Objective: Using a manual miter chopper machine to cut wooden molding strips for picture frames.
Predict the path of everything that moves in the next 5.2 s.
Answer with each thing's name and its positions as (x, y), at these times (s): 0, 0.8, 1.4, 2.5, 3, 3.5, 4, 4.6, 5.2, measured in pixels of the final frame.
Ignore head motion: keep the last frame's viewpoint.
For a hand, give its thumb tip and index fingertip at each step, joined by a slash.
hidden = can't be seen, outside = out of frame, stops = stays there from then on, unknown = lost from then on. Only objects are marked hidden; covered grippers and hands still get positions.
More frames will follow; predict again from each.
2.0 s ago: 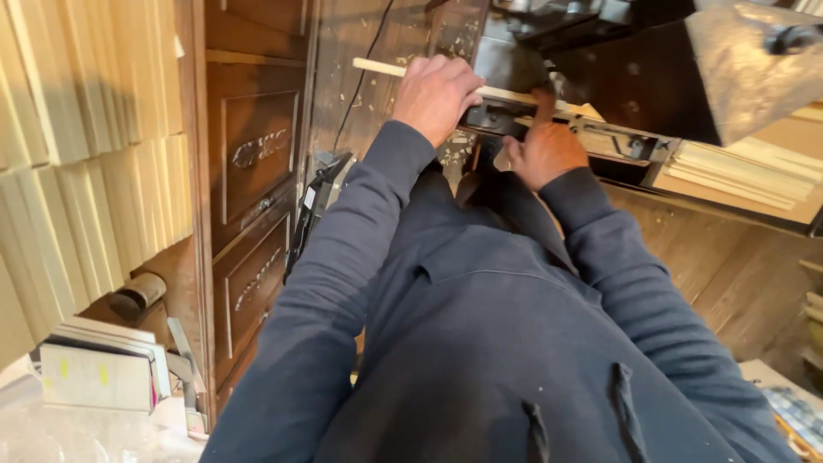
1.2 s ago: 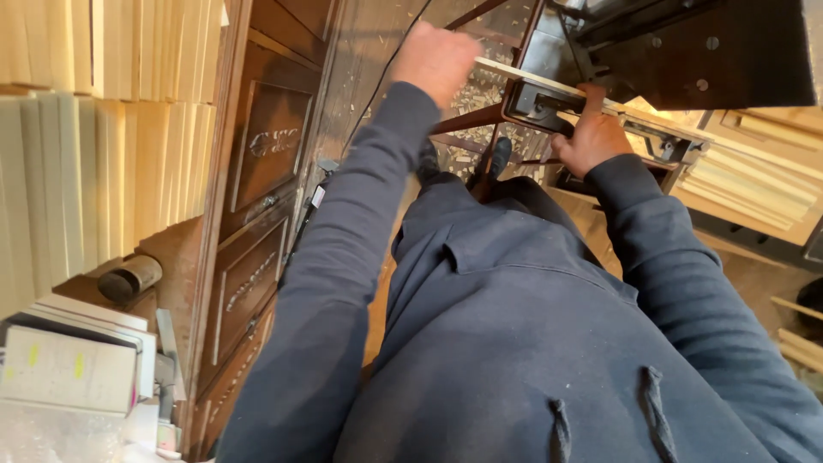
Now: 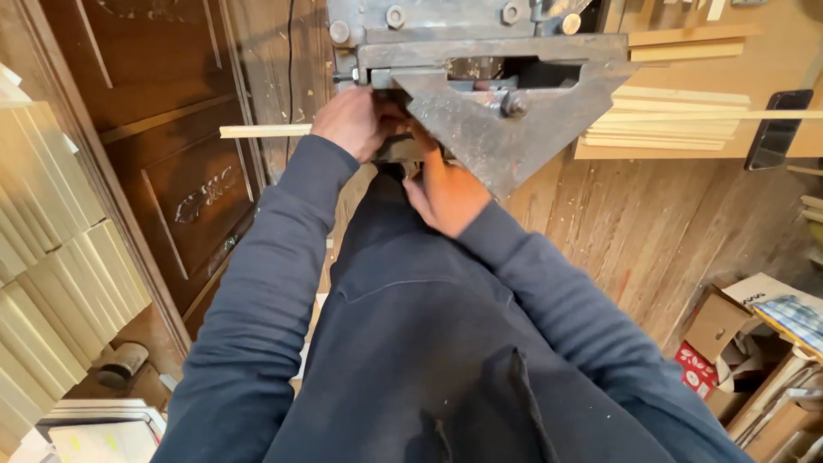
long wooden molding strip: (701, 114) (701, 114) (701, 114) (706, 119) (723, 110) (718, 107) (711, 108) (702, 112) (701, 112)
small wooden block: hidden (557, 182) (570, 161) hidden hidden hidden hidden hidden hidden
left hand: (400, 122)/(403, 116) (398, 135)/(395, 121) (401, 129)/(396, 118) (401, 134)/(395, 124) (389, 136)/(396, 114) (392, 136)/(394, 121) (387, 131)/(393, 116) (394, 117)/(396, 106) (389, 122)/(398, 102)
right hand: (410, 180)/(431, 122) (550, 189)/(558, 184) (569, 170)/(573, 155) (540, 130)/(543, 122) (545, 132)/(544, 117) (537, 128)/(535, 109) (537, 117)/(542, 114) (521, 132)/(520, 125) (517, 131)/(514, 123)

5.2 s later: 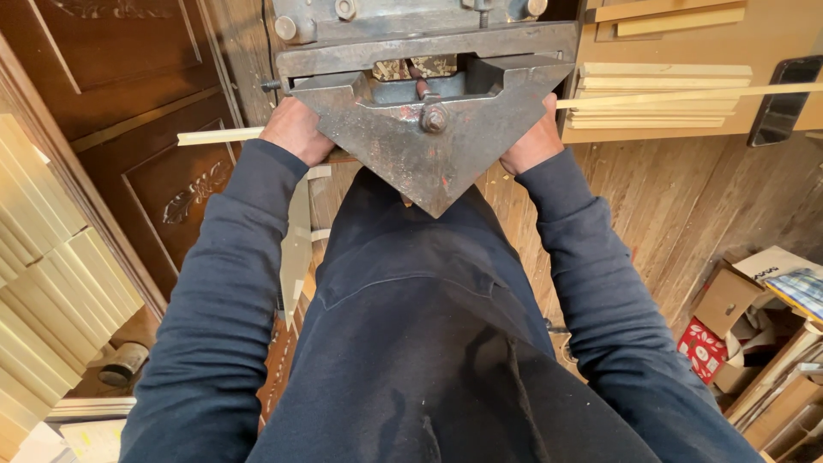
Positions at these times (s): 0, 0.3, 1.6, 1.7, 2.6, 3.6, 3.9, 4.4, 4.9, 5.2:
short wooden molding strip: (257, 134) (260, 132) (265, 134) (263, 133) (260, 131) (242, 139) (236, 134) (232, 132) stops
long wooden molding strip: (682, 95) (676, 100) (682, 103) (682, 100) (671, 101) (673, 85) (672, 75) (649, 86) (643, 83) (648, 79)
left hand: (346, 123)/(355, 100) (344, 126)/(344, 111) (351, 124)/(350, 110) (353, 123)/(354, 107) (357, 125)/(357, 111) (357, 124)/(357, 113) (357, 117)/(357, 107) stops
right hand: (487, 124)/(483, 114) (486, 122)/(485, 112) (487, 132)/(490, 118) (484, 132)/(489, 120) (473, 123)/(465, 103) (495, 117)/(511, 90) (497, 123)/(510, 99) (500, 107)/(503, 87) (484, 107)/(489, 78) (485, 104)/(493, 77)

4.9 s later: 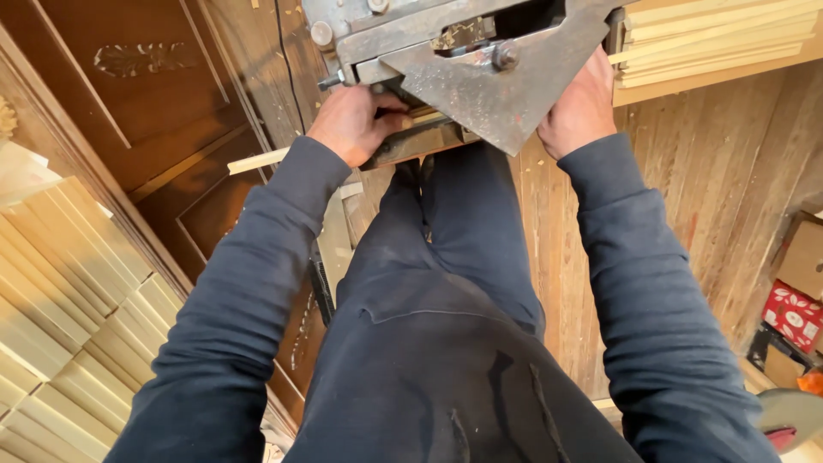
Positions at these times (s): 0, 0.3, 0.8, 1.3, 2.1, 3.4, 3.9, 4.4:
long wooden molding strip: (707, 32) (714, 26) (724, 28) (722, 31) (690, 45) (700, 43) (701, 51) (673, 62)
right hand: (527, 91)/(529, 59) (528, 86)/(533, 58) (530, 92)/(530, 63) (533, 92)/(528, 72) (527, 99)/(528, 76) (520, 103)/(519, 87) (531, 94)/(521, 68) (531, 96)/(533, 66)

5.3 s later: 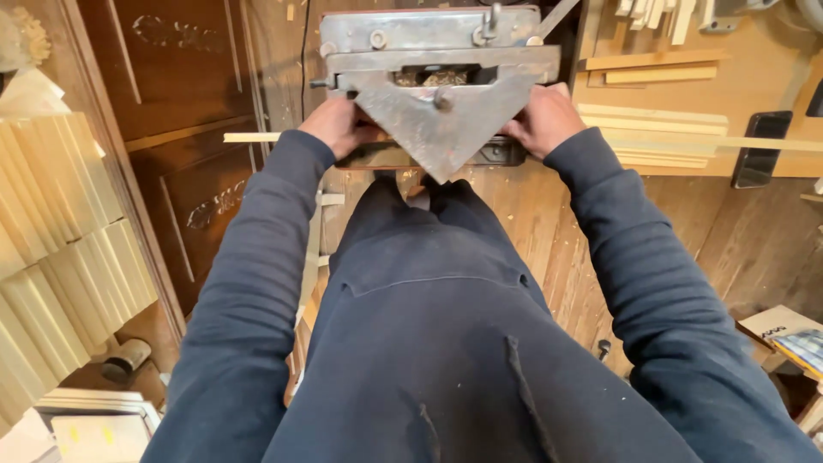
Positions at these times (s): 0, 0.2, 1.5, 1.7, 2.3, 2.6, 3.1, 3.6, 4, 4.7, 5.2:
short wooden molding strip: (276, 138) (270, 137) (282, 141) (282, 142) (287, 140) (282, 140) (280, 139) (284, 138) (321, 135) (288, 143) (297, 146)
long wooden molding strip: (694, 139) (680, 140) (666, 130) stops
small wooden block: hidden hidden hidden hidden hidden hidden (548, 146) (568, 114) hidden hidden hidden
left hand: (374, 134)/(380, 119) (370, 133)/(378, 116) (384, 140)/(383, 130) (385, 139)/(383, 128) (385, 137)/(385, 129) (384, 135)/(385, 128) (381, 134)/(381, 124) (382, 134)/(379, 127) (399, 129)/(399, 128) (390, 137)/(389, 131) (395, 139)/(395, 131)
right hand: (507, 119)/(502, 100) (515, 117)/(525, 111) (453, 159)/(449, 164) (453, 159)/(448, 165) (444, 155)/(441, 164) (456, 172)/(458, 192) (551, 135)/(553, 127) (562, 118)/(563, 90) (570, 95)/(568, 74) (583, 124)/(596, 108) (572, 104)/(586, 98)

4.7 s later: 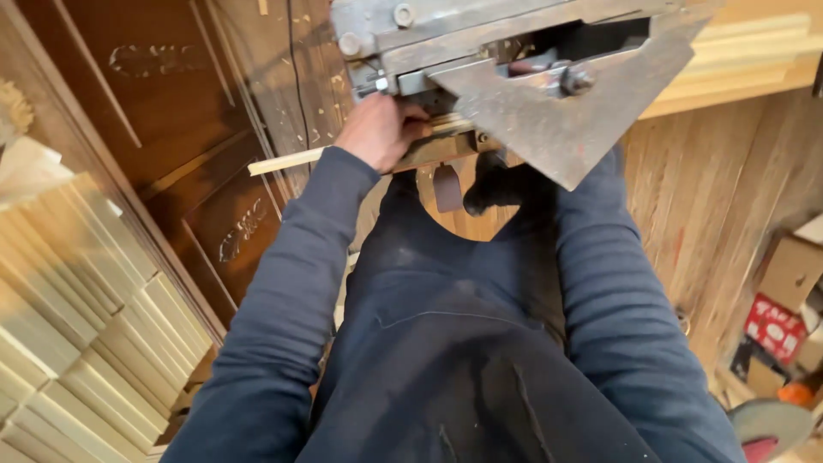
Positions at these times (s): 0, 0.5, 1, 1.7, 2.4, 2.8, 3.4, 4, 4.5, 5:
short wooden molding strip: (316, 154) (327, 157) (332, 156) (334, 156) (332, 158) (389, 142) (360, 219) (467, 268) (456, 277) (441, 277)
small wooden block: hidden hidden (631, 66) (626, 67) (621, 62) hidden hidden (532, 222) (529, 239) (497, 237)
left hand: (426, 128)/(423, 122) (432, 130)/(429, 121) (442, 131)/(438, 122) (445, 130)/(441, 122) (445, 129)/(438, 121) (392, 145)/(391, 134) (360, 179)/(377, 182) (470, 239)/(478, 231) (464, 238)/(481, 220) (462, 237)/(477, 221)
right hand: (643, 77)/(654, 56) (631, 57)/(646, 46) (617, 46)/(637, 41) (611, 45)/(632, 37) (618, 41)/(634, 35) (622, 53)/(623, 45) (610, 56)/(614, 46) (513, 221)/(502, 206) (503, 235)/(497, 230) (475, 236)/(477, 225)

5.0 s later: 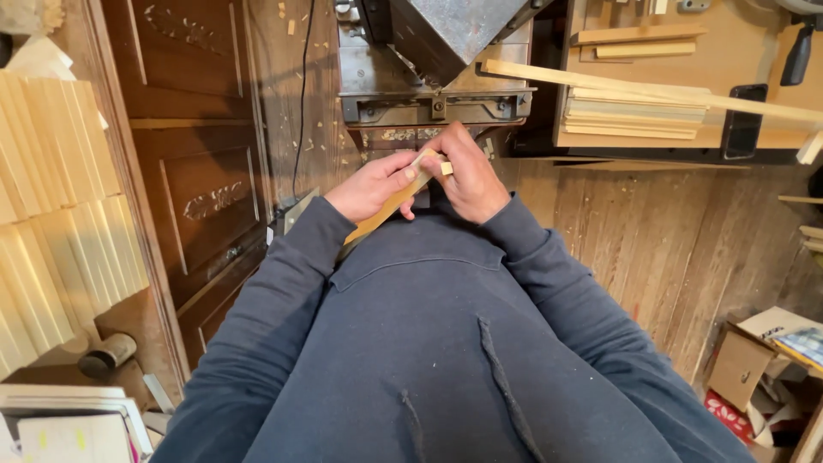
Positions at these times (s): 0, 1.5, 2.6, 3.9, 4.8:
short wooden molding strip: (388, 206) (404, 175) stops
small wooden block: (446, 167) (485, 137) stops
left hand: (415, 169)/(433, 165) (390, 195)/(387, 198) (382, 194)/(380, 203) (382, 210)/(383, 211) (385, 208)/(383, 210)
right hand: (425, 160)/(429, 153) (462, 130)/(470, 135) (462, 132)/(466, 97) (464, 127)/(472, 117) (464, 125)/(468, 116)

